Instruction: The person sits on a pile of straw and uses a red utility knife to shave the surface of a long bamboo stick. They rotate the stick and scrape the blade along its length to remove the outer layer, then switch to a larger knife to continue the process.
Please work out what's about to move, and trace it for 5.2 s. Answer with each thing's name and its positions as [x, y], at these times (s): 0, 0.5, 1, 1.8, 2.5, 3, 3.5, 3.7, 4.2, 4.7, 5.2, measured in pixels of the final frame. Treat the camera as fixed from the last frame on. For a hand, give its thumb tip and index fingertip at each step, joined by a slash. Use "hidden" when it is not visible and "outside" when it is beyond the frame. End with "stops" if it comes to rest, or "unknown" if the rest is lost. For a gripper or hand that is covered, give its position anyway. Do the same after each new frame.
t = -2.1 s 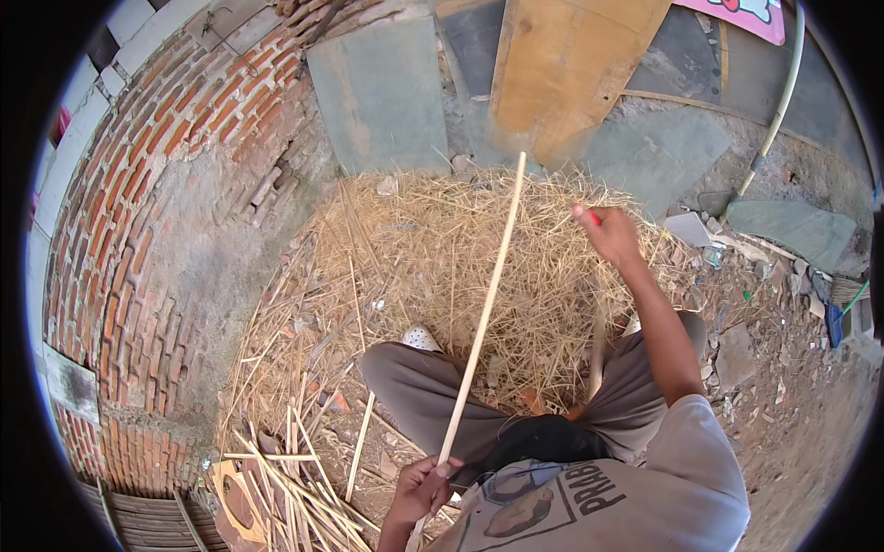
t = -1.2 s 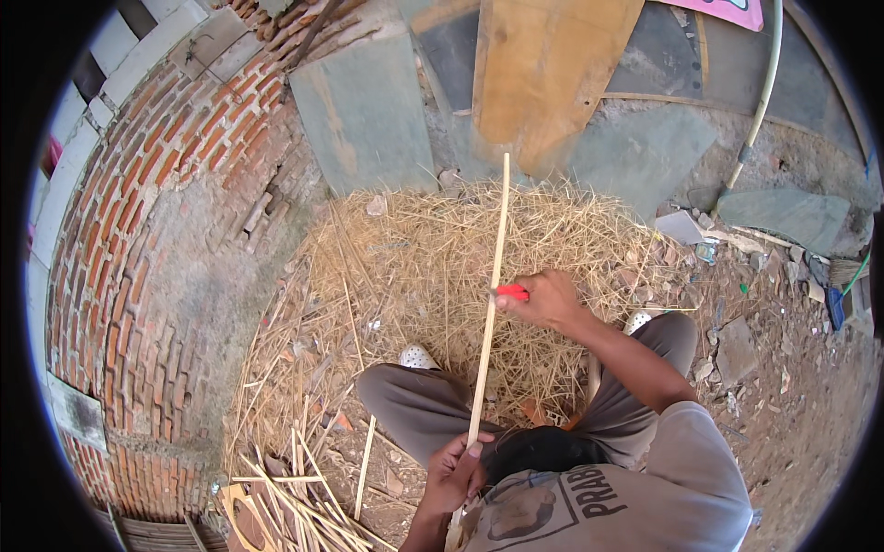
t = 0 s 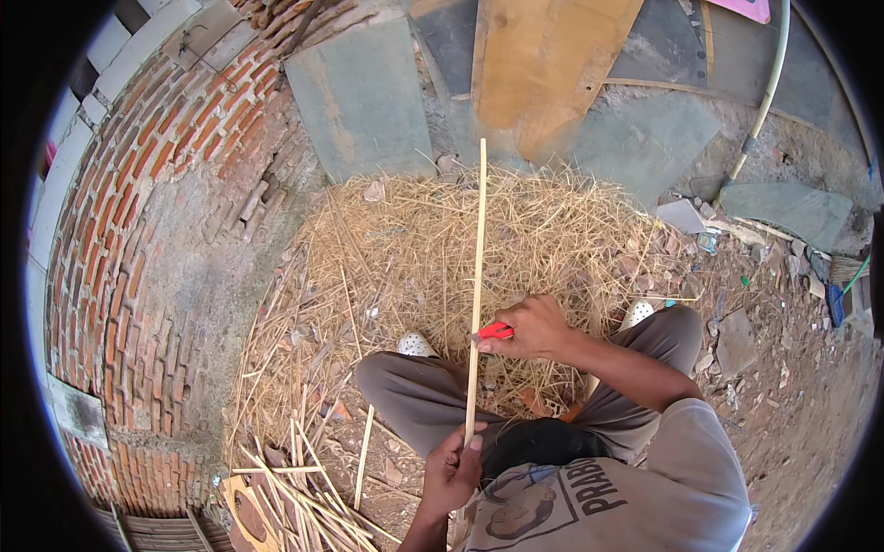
long bamboo stick: [477, 317] [470, 318] [482, 327] [481, 332] [481, 333] [472, 319] [492, 332] [482, 336] [493, 344] [492, 337] [482, 291]
red utility knife: [495, 331] [488, 345] [504, 295] [503, 300] [506, 293] [487, 334] [522, 262] [505, 304] [546, 233] [590, 190] [501, 322]
left hand: [479, 440]/[486, 425] [469, 438]/[471, 421] [467, 441]/[460, 426] [455, 446]/[454, 422] [456, 447]/[453, 423] [457, 435]/[453, 410] [461, 456]/[461, 433] [456, 468]/[454, 445] [443, 493]/[442, 485] [434, 486]/[434, 475] [485, 414]/[485, 398]
right hand: [479, 346]/[509, 326] [476, 359]/[507, 334] [484, 324]/[523, 313] [486, 316]/[525, 309] [487, 313]/[524, 310] [474, 354]/[510, 331] [503, 276]/[539, 279] [490, 313]/[526, 305] [528, 244]/[559, 244] [572, 183]/[597, 208] [488, 346]/[522, 319]

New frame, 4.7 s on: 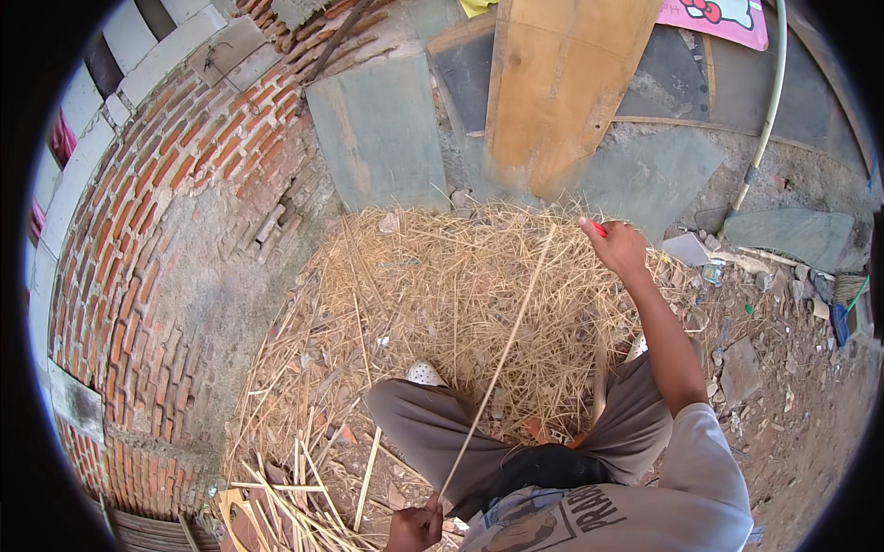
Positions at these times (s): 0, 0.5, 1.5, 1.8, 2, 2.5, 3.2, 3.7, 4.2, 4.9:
long bamboo stick: [501, 367] [493, 323] [498, 323] [505, 338] [508, 336] [551, 354] [493, 327] [522, 328] [516, 332] [509, 345]
red utility knife: [597, 228] [511, 352] [516, 337] [524, 322] [532, 306] [597, 222] [512, 347] [540, 293] [535, 305] [531, 315]
left hand: [439, 507]/[440, 496] [493, 439]/[494, 423] [491, 451]/[490, 435] [494, 469]/[493, 456] [486, 474]/[487, 465] [492, 500]/[494, 500] [491, 434]/[494, 420] [509, 451]/[516, 445] [499, 459]/[503, 453] [489, 469]/[496, 457]
right hand: [580, 221]/[604, 245] [498, 374]/[531, 349] [503, 357]/[539, 332] [508, 335]/[543, 324] [513, 323]/[547, 306] [578, 221]/[603, 232] [500, 369]/[532, 345] [523, 307]/[557, 304] [516, 320]/[551, 310] [513, 327]/[548, 323]

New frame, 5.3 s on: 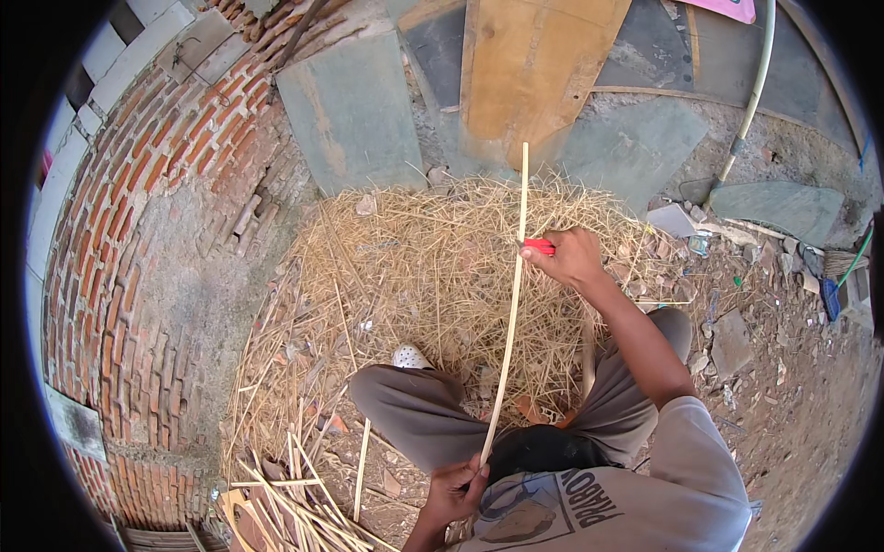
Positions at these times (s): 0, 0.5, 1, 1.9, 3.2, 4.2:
long bamboo stick: [511, 328] [557, 354] [471, 317] [482, 324] [550, 361] [482, 320]
red utility knife: [539, 246] [617, 190] [490, 339] [505, 299] [623, 186] [504, 317]
left hand: [484, 468]/[489, 453] [490, 501]/[495, 488] [466, 424]/[468, 399] [470, 443]/[473, 420] [473, 512]/[479, 488] [479, 435]/[473, 408]
right hand: [518, 256]/[550, 254] [594, 174]/[607, 206] [477, 364]/[510, 335] [492, 318]/[530, 298] [603, 168]/[615, 206] [488, 339]/[527, 313]

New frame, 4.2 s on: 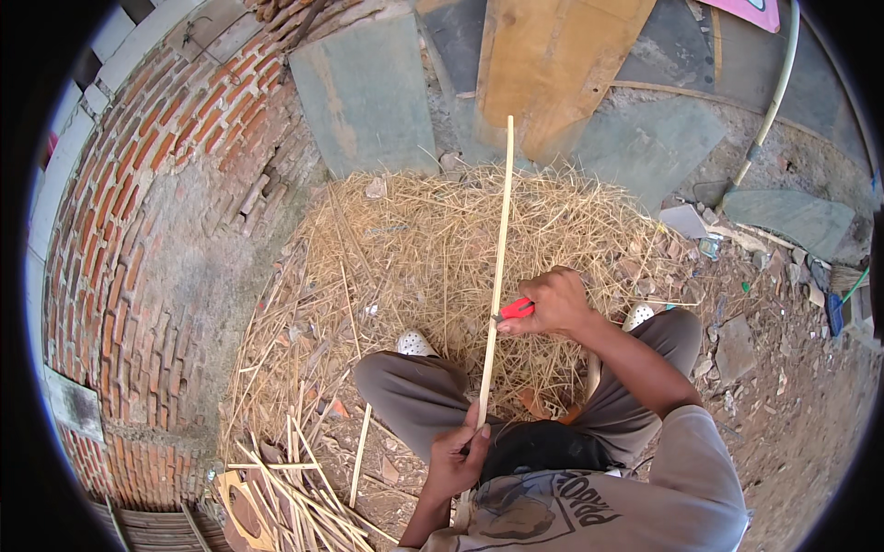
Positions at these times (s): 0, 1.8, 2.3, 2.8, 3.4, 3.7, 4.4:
long bamboo stick: [495, 312] [480, 332] [499, 331] [503, 330] [500, 322] [503, 334] [500, 326]
red utility knife: [517, 309] [540, 269] [521, 285] [527, 278] [531, 275] [535, 265] [538, 273]
left hand: [486, 430]/[481, 401] [452, 470]/[452, 445] [481, 459]/[480, 434] [478, 461]/[477, 433] [469, 454]/[471, 424] [467, 468]/[472, 445] [477, 437]/[476, 414]
right hand: [499, 332]/[540, 306] [524, 273]/[552, 282] [502, 303]/[539, 294] [501, 308]/[540, 298] [506, 302]/[546, 292] [515, 279]/[551, 280] [523, 280]/[553, 278]

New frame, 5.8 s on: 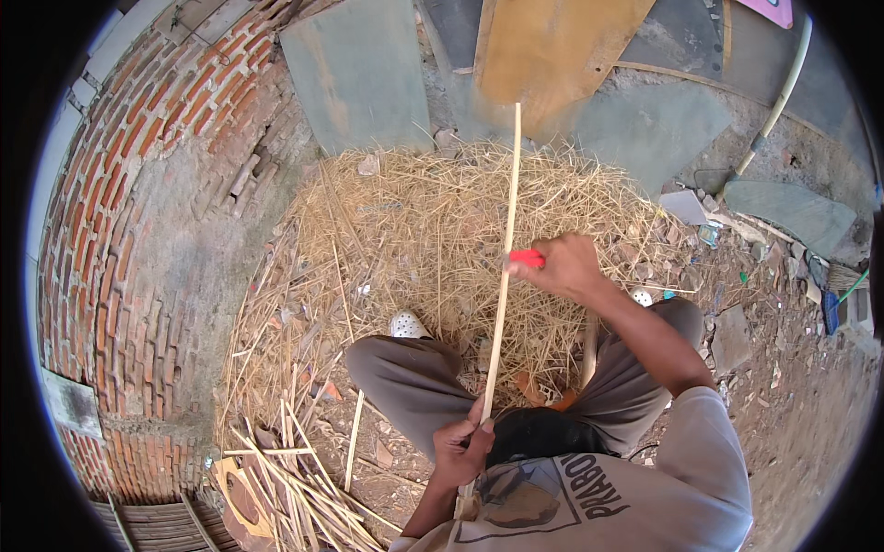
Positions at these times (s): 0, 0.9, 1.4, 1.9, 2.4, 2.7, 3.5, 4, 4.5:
long bamboo stick: [501, 301] [494, 297] [493, 297] [523, 317] [528, 329] [465, 286] [502, 302] [487, 322] [511, 321]
red utility knife: [526, 257] [515, 285] [525, 258] [580, 184] [647, 167] [502, 318] [531, 249] [524, 263] [564, 199]
left hand: [490, 422]/[487, 394] [475, 427]/[483, 411] [470, 431]/[472, 399] [470, 471]/[476, 443] [457, 486]/[464, 460] [448, 414]/[449, 378] [462, 436]/[469, 400] [442, 462]/[448, 430] [450, 471]/[458, 439]
right hand: [507, 281]/[548, 271] [499, 292]/[540, 281] [506, 277]/[549, 263] [566, 181]/[590, 202] [622, 146]/[629, 190] [487, 342]/[520, 312] [512, 263]/[548, 260] [509, 274]/[541, 268] [534, 218]/[571, 224]

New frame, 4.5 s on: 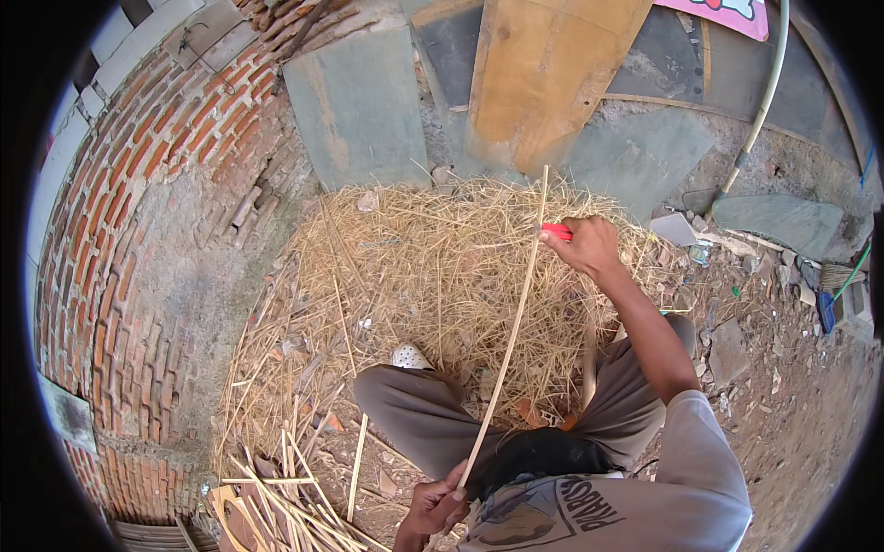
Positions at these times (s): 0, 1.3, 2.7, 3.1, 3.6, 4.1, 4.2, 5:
long bamboo stick: [511, 348] [432, 259] [313, 135] [306, 151] [389, 218] [394, 237] [402, 241] [414, 248]
red utility knife: [555, 232] hidden [598, 470] hidden hidden hidden hidden hidden
large machete with pale handle: hidden [747, 524] [747, 524] [730, 514] [728, 495] [667, 263] [588, 258] [479, 230]
left hand: [460, 492]/[466, 461] [415, 378]/[409, 344] [405, 218]/[385, 197] [402, 225]/[384, 206] [400, 226]/[402, 210] [407, 251]/[427, 260] [416, 254]/[435, 265] [435, 259]/[452, 265]
right hand: [529, 251]/[563, 255] [653, 385]/[662, 389] [630, 499]/[628, 507] [632, 501]/[628, 508] [661, 485]/[658, 489] [637, 380]/[642, 384] [589, 367]/[593, 371] [523, 371]/[530, 378]

